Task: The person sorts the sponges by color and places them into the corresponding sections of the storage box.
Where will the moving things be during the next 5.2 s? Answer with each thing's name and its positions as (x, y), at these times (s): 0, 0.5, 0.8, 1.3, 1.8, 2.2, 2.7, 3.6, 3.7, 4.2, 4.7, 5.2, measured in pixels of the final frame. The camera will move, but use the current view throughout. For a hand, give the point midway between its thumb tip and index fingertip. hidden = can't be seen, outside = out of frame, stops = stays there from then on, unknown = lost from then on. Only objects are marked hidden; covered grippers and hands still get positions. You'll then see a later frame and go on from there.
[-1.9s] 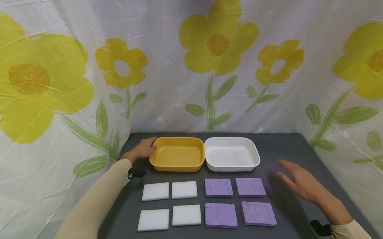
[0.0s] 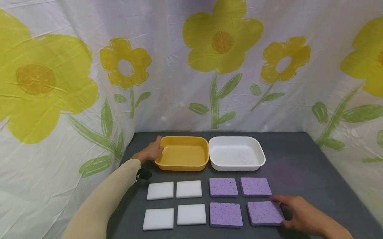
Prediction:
purple sponge: (266, 213) (261, 185) (248, 165) (222, 141) (203, 138) (191, 143) (179, 152) (173, 153) stops
right hand: (271, 210) (267, 185) (255, 165) (227, 143) (208, 139) (195, 143) (184, 154) (177, 156) (177, 156) (176, 155) (184, 145) (202, 138)

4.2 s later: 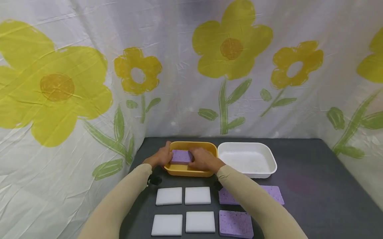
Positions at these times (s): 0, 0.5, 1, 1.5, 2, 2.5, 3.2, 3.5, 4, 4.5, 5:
purple sponge: (274, 194) (274, 194) (274, 194) (274, 194) (274, 194) (274, 194) (274, 194) (274, 194) (267, 200) (267, 198) (270, 200)
right hand: (185, 160) (193, 150) (211, 143) (231, 145) (245, 153) (260, 161) (274, 180) (274, 186) (269, 192) stops

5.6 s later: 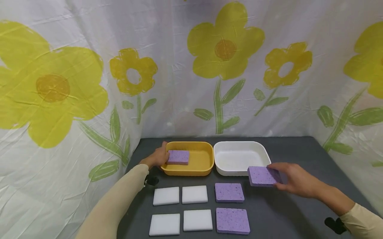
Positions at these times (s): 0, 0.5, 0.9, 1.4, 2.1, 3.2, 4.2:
purple sponge: (264, 176) (247, 163) (228, 153) (212, 146) (196, 147) (184, 153) (178, 154)
right hand: (266, 176) (248, 163) (230, 153) (213, 147) (197, 147) (185, 153) (179, 155)

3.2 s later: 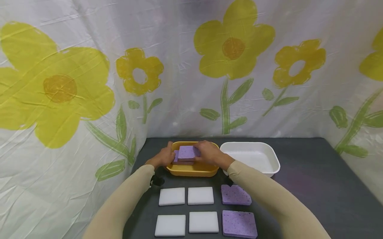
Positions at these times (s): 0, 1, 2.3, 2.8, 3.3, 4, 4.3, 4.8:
right hand: (190, 153) (185, 155) (211, 150) (234, 164) (244, 185) (242, 194) (242, 195) (245, 191)

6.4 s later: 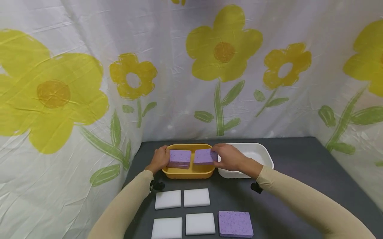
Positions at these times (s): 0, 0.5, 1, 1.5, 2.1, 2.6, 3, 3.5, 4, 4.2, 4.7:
purple sponge: (205, 157) (199, 161) stops
purple sponge: (235, 224) (235, 224) (235, 224) (235, 224) (235, 224) (235, 224) (235, 224) (235, 224) (235, 223) (235, 223) (240, 204)
right hand: (209, 157) (203, 162) (202, 161) (202, 162) (209, 168) (218, 182) (225, 194) (232, 214) (236, 222) (237, 221) (243, 201)

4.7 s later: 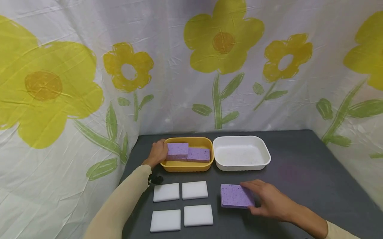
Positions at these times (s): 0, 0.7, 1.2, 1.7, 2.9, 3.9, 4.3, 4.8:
purple sponge: (238, 197) (228, 164) (219, 153) (211, 148) (199, 150) stops
right hand: (241, 195) (231, 162) (222, 152) (213, 147) (200, 148) (200, 150) (228, 135) (255, 137)

